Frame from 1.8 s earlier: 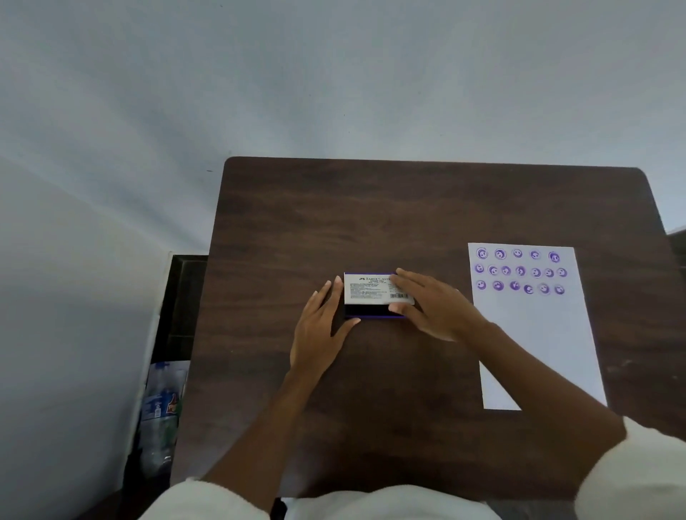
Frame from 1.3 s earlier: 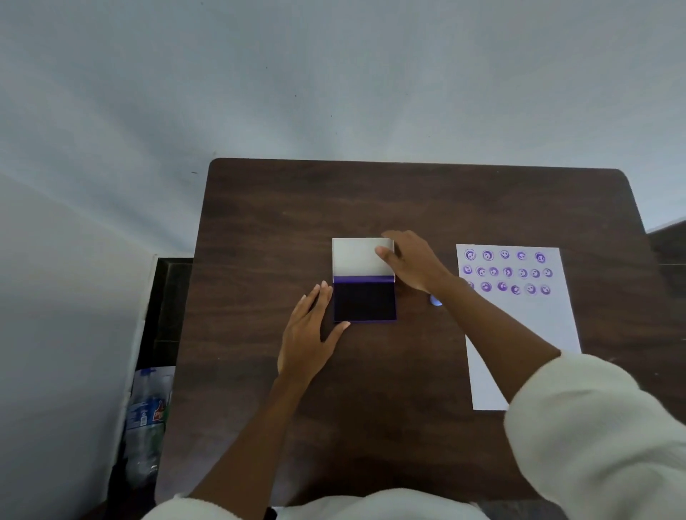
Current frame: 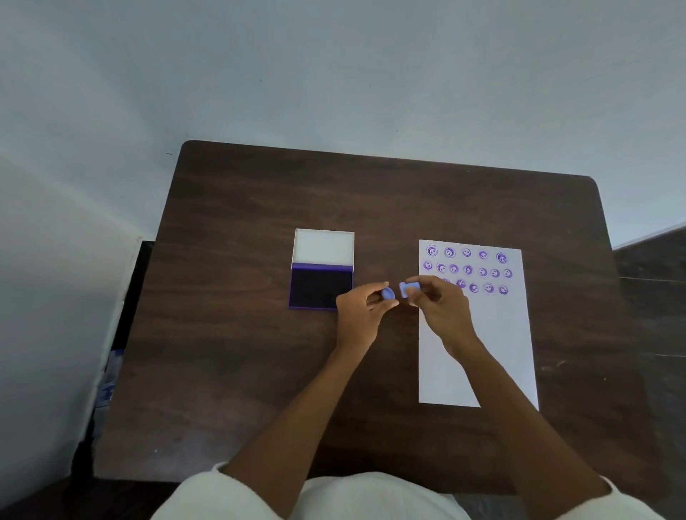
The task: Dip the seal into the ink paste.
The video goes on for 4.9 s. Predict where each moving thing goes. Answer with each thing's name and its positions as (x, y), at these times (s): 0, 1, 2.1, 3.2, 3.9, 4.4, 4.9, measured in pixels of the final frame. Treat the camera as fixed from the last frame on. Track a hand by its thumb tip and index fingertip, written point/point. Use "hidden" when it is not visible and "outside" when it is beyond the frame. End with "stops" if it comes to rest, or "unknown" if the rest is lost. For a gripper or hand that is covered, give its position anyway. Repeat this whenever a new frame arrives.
small blue round seal: (409, 288) (334, 282) (347, 290) (344, 286) (342, 281) (313, 286) (313, 286)
left hand: (391, 299)/(382, 288) (304, 309)/(281, 266) (308, 306)/(289, 269) stops
right hand: (407, 286)/(407, 281) (330, 286)/(331, 276) (342, 296)/(343, 284) (339, 295)/(338, 277) (347, 291)/(338, 281) (310, 298)/(307, 276) (318, 294)/(306, 276)

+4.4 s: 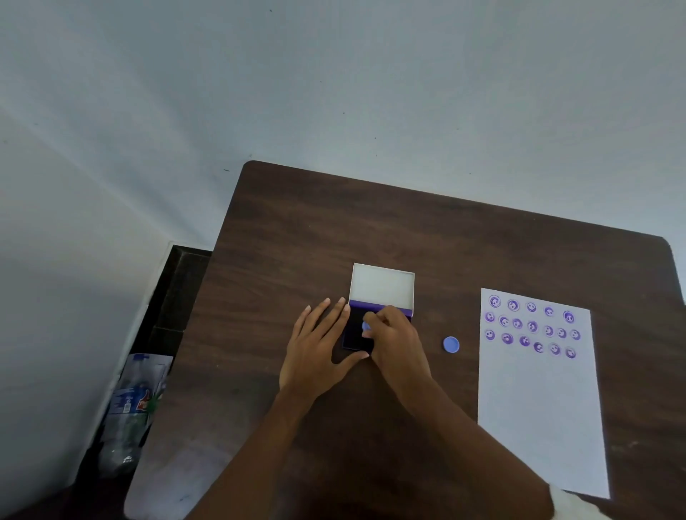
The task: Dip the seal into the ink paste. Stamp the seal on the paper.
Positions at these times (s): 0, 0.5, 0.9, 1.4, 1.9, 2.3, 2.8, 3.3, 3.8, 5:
small blue round seal: (367, 326) (367, 326) (455, 342) (545, 382) (608, 360) (594, 355) (586, 354) (584, 354) (630, 349) (596, 355)
left hand: (364, 348)/(344, 306) (363, 349)/(344, 307) (365, 356)/(340, 308) (470, 406)/(465, 372) (487, 419)/(478, 374) stops
right hand: (366, 340)/(364, 316) (374, 337)/(363, 317) (460, 348)/(449, 336) (551, 383)/(545, 372) (603, 358)/(608, 358) (591, 356)/(599, 353) (581, 367)/(590, 352) (588, 367)/(590, 353) (634, 349)/(631, 343) (588, 360)/(597, 352)

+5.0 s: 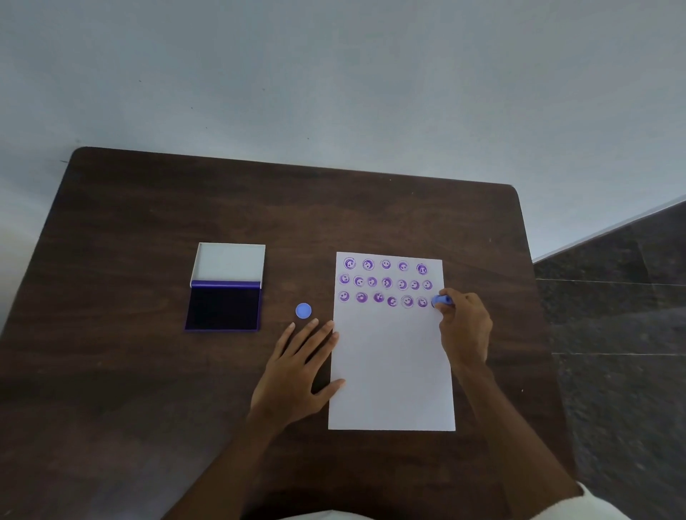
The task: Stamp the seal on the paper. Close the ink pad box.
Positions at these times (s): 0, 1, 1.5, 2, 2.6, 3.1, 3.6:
small blue round seal: (442, 300) (438, 302) (453, 312) (310, 307) (306, 310) (304, 310) hidden
left hand: (342, 377)/(334, 333) (343, 379)/(335, 335) (317, 347)/(308, 315) (282, 328)/(269, 291) (291, 321)/(278, 284) (280, 308)/(277, 278) (178, 268)/(176, 254)
right hand: (435, 306)/(444, 297) (433, 311)/(438, 301) (446, 311)/(448, 308) (309, 314)/(314, 306) (297, 321)/(305, 305) (299, 321)/(301, 306) (256, 275)/(270, 258)

